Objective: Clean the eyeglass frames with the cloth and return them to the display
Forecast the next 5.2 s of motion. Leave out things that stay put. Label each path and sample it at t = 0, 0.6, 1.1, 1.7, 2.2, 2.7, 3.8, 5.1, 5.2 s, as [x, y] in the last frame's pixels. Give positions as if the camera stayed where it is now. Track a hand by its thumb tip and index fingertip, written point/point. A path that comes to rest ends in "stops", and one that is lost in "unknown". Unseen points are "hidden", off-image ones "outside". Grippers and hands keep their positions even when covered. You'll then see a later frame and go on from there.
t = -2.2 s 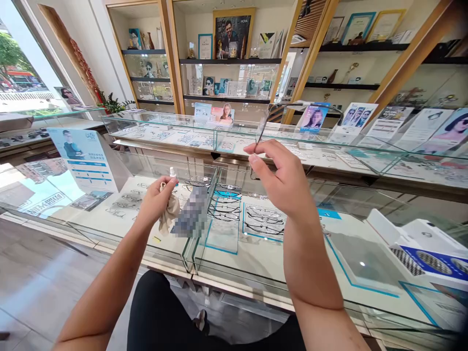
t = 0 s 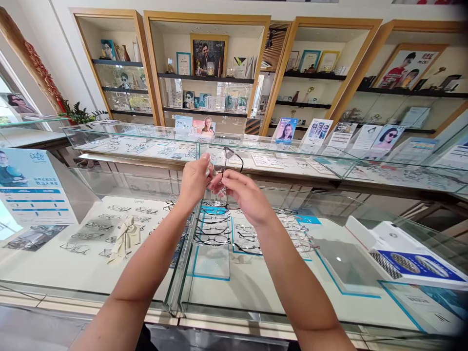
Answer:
black thin-framed eyeglasses: [227, 174] [244, 170] [248, 169] [248, 172] [249, 176] [247, 175] [256, 167] [261, 156] [260, 156]
beige cleaning cloth: [126, 238] [126, 238] [126, 238] [124, 246] [123, 249] [113, 246] [263, 203] [254, 200] [249, 199]
small white spray bottle: [208, 167] [226, 174] [166, 167] [152, 197] stops
left hand: [209, 150]/[209, 177] [225, 159]/[219, 186] [172, 169]/[168, 163] [156, 200]/[152, 193] [138, 227]/[127, 222] [129, 214]/[125, 219] [225, 155]/[225, 172] [237, 161]/[241, 174] [247, 169]/[241, 174]
right hand: [220, 177]/[214, 185] [242, 162]/[235, 166] [248, 160]/[241, 165] [249, 162]/[242, 167] [250, 164]/[242, 169] [248, 166]/[240, 170] [257, 158]/[249, 165] [250, 158]/[244, 159] [249, 159]/[243, 160]

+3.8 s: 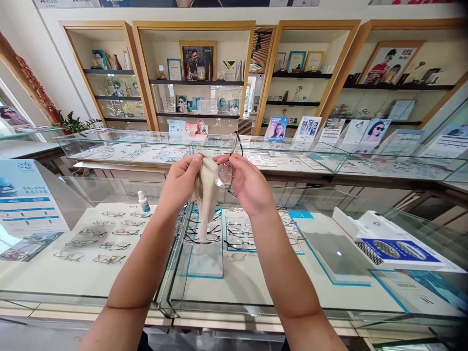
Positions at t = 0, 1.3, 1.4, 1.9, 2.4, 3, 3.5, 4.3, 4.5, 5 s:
black thin-framed eyeglasses: [229, 164] [234, 154] [232, 154] [230, 152] [232, 151] [229, 153] [228, 154] [232, 153] [229, 154] [228, 154]
beige cleaning cloth: [206, 190] [217, 193] [215, 192] [216, 191] [216, 191] [218, 189] [214, 177] [225, 185] [216, 181] [219, 184]
left hand: [202, 154]/[205, 171] [211, 160]/[219, 172] [222, 167]/[218, 172] [226, 169]/[225, 179] [230, 172]/[220, 168] [227, 170]/[228, 179] [228, 167]/[223, 174] [234, 178]/[236, 174] [228, 168]/[228, 169] [221, 163]/[223, 180]

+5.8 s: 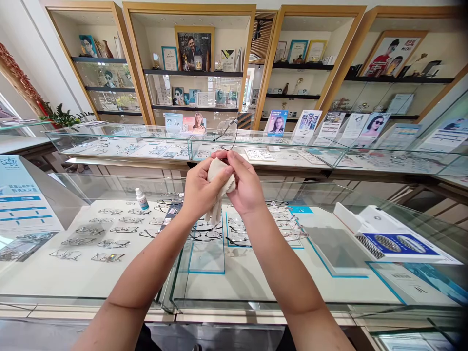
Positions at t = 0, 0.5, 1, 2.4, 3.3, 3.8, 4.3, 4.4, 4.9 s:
black thin-framed eyeglasses: [230, 148] [232, 148] [234, 147] [234, 147] [222, 159] [214, 168] [216, 166] [216, 166] [214, 171]
beige cleaning cloth: [220, 181] [223, 184] [224, 184] [225, 187] [200, 181] [200, 181] [205, 180] stops
left hand: [233, 166]/[228, 171] [224, 161]/[225, 177] [237, 171]/[233, 166] [237, 173]/[236, 167] [193, 141]/[208, 155] [191, 141]/[205, 149] [208, 152]/[215, 158] [212, 157]/[215, 160] [214, 160]/[210, 160]
right hand: [230, 150]/[220, 157] [229, 152]/[219, 157] [233, 150]/[222, 152] [233, 149]/[222, 154] [225, 158]/[217, 171] [210, 171]/[205, 182] [212, 167]/[209, 180] [213, 167]/[210, 179] [206, 177]/[207, 193]

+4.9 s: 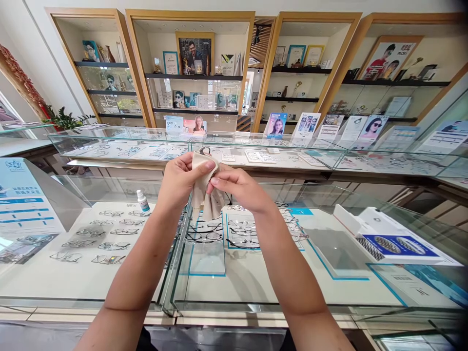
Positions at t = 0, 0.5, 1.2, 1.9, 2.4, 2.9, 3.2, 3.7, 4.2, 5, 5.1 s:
black thin-framed eyeglasses: [215, 173] [217, 170] [214, 175] [215, 175] [214, 174] [221, 163] [221, 162] [222, 166] [221, 150] [216, 143] [217, 142]
beige cleaning cloth: [205, 185] [208, 184] [206, 191] [206, 191] [207, 191] [205, 183] [181, 158] [192, 179] [177, 170] stops
left hand: [215, 163]/[211, 162] [214, 168]/[215, 156] [205, 153]/[204, 173] [204, 153]/[202, 172] [208, 152]/[204, 171] [186, 142]/[194, 158] [202, 155]/[198, 150] [228, 182]/[218, 150] [214, 164]/[186, 136] [206, 157]/[179, 131] [204, 157]/[180, 131]
right hand: [207, 179]/[208, 194] [216, 171]/[213, 186] [212, 177]/[213, 195] [214, 176]/[215, 194] [211, 177]/[214, 195] [228, 162]/[226, 179] [231, 162]/[231, 180] [231, 171]/[235, 190] [242, 167]/[254, 141] [236, 157]/[251, 135] [236, 156]/[251, 134]

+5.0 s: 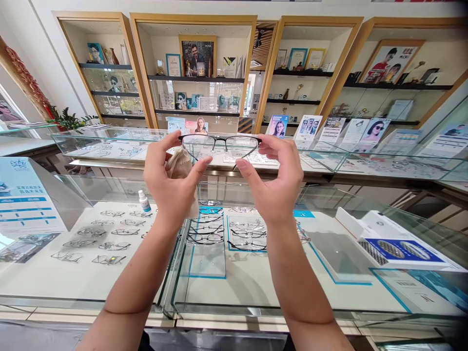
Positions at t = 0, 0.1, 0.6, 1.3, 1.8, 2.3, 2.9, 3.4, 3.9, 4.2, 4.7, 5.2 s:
right hand: [239, 159]/[255, 137] [240, 158]/[255, 137] [242, 157]/[251, 136] [242, 158]/[251, 135] [241, 160]/[252, 136] [240, 159]/[247, 137] [241, 159]/[248, 138] [243, 159]/[253, 136] [242, 161]/[251, 137] [242, 160]/[251, 136] [240, 161]/[249, 135] [237, 160]/[246, 134]

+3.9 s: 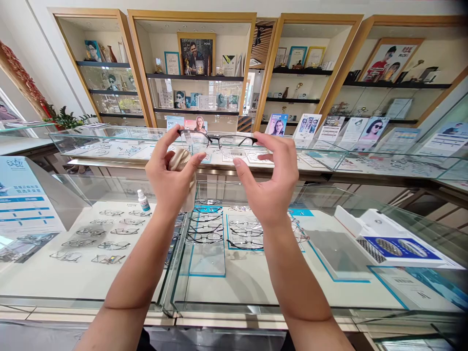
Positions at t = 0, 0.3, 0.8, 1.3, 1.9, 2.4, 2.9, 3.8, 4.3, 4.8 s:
black thin-framed eyeglasses: [215, 140] [215, 140] [213, 140] [214, 143] [213, 141] [214, 145] [217, 146] [220, 147] stops
beige cleaning cloth: [181, 166] [183, 166] [184, 167] [181, 170] [185, 169] [187, 170] [189, 172] [189, 172] [196, 186] [195, 186]
left hand: [204, 154]/[182, 127] [207, 154]/[181, 127] [206, 153]/[181, 128] [207, 155]/[176, 130] [205, 153]/[178, 129] [207, 157]/[177, 131] [207, 157]/[178, 132] [212, 159]/[181, 132] [215, 162]/[184, 134] [213, 161]/[184, 137]
right hand: [240, 159]/[250, 135] [241, 158]/[250, 133] [238, 159]/[248, 133] [235, 158]/[245, 132] [246, 157]/[247, 132] [259, 152]/[251, 135] [261, 147]/[255, 142] [265, 145]/[254, 142] [264, 146]/[256, 143] [260, 147]/[253, 145]

